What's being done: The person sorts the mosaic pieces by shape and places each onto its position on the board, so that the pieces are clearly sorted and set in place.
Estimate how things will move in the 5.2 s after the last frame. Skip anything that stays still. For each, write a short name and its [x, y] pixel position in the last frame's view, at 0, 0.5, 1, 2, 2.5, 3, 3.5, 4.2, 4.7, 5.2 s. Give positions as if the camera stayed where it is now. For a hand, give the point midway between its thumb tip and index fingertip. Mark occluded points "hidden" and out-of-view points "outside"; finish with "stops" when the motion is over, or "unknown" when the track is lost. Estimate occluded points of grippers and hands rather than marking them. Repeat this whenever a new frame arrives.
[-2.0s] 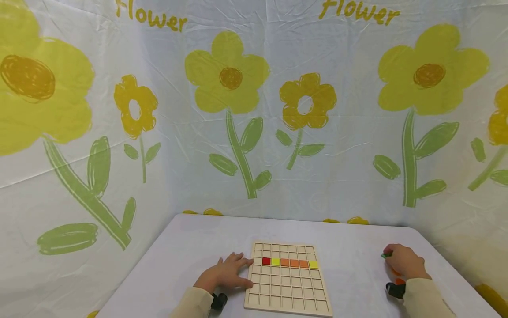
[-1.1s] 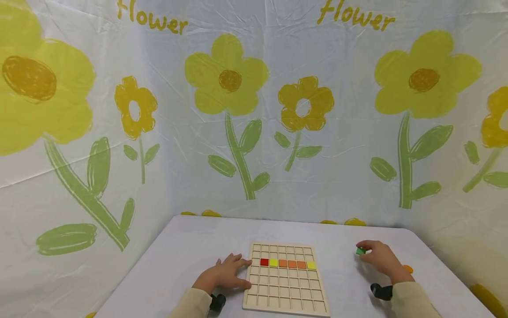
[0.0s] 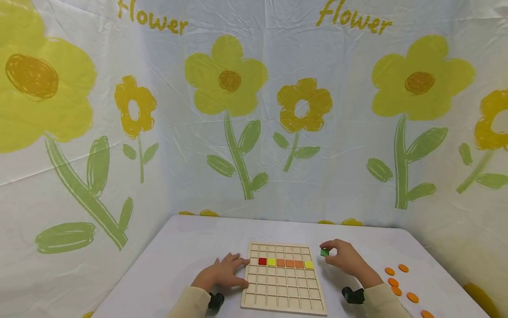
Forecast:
green square tile: [325, 253] [307, 252] [283, 253] [259, 258] [254, 260] stops
right hand: [326, 256] [308, 256] [282, 256] [259, 259] [255, 260] [254, 262] [254, 262] [254, 262] [263, 262] [279, 262]

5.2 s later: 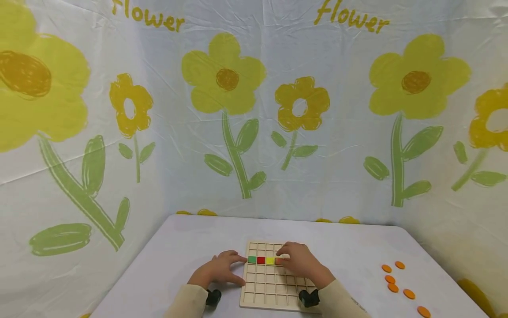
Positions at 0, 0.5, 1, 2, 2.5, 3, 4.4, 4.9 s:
orange round disc: [390, 279] [390, 279] [390, 279] [390, 279] [390, 279] [390, 279] [384, 275] [371, 270]
right hand: [278, 262] [296, 260] [313, 261] [349, 273] [370, 278] [387, 283] [384, 281] [370, 276]

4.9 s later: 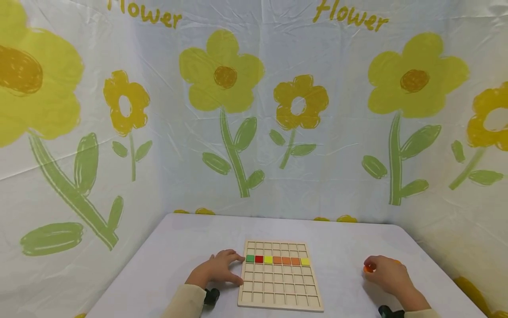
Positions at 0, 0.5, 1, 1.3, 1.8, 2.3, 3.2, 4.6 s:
orange round disc: [369, 269] [352, 264] [338, 263] [330, 263] [319, 266] [310, 269] stops
right hand: [368, 274] [351, 269] [337, 267] [329, 267] [318, 270] [310, 274] [306, 274] [339, 274]

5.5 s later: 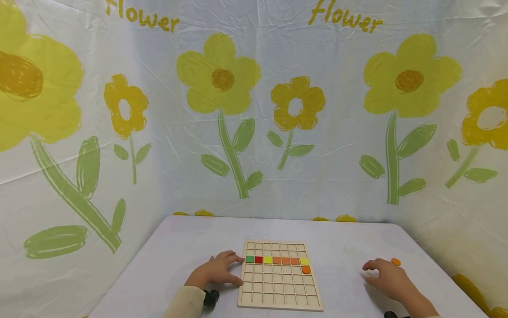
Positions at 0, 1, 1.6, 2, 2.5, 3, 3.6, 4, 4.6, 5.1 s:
orange round disc: hidden [389, 283] [389, 283] [384, 283] [370, 277] [355, 271] [343, 272] [333, 270] [317, 268] [306, 267]
right hand: [366, 278] [389, 289] [391, 291] [385, 290] [368, 282] [354, 276] [340, 277] [332, 276] [316, 273] [306, 273]

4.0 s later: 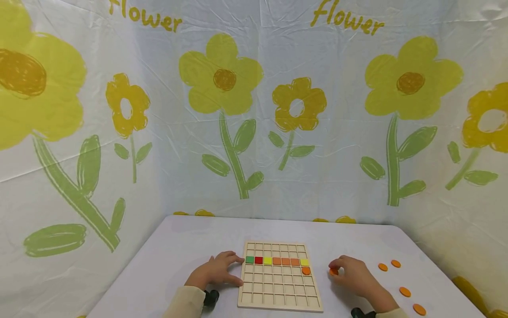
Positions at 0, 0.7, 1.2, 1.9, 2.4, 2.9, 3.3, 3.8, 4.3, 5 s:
orange round disc: [333, 271] [317, 269] [306, 268] [299, 269] stops
right hand: [332, 277] [316, 274] [306, 274] [297, 274] [297, 275] [296, 275] [298, 275] [314, 273] [336, 277] [360, 280]

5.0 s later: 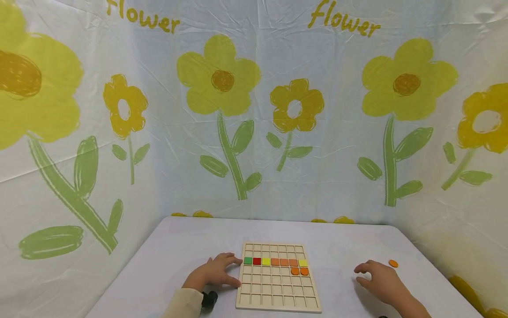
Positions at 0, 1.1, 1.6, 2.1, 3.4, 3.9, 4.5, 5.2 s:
orange round disc: [402, 291] [402, 291] [402, 291] [402, 291] [381, 285] [366, 279] [349, 276] [333, 272]
right hand: [358, 280] [390, 294] [395, 299] [401, 300] [379, 292] [364, 284] [348, 281] [331, 276]

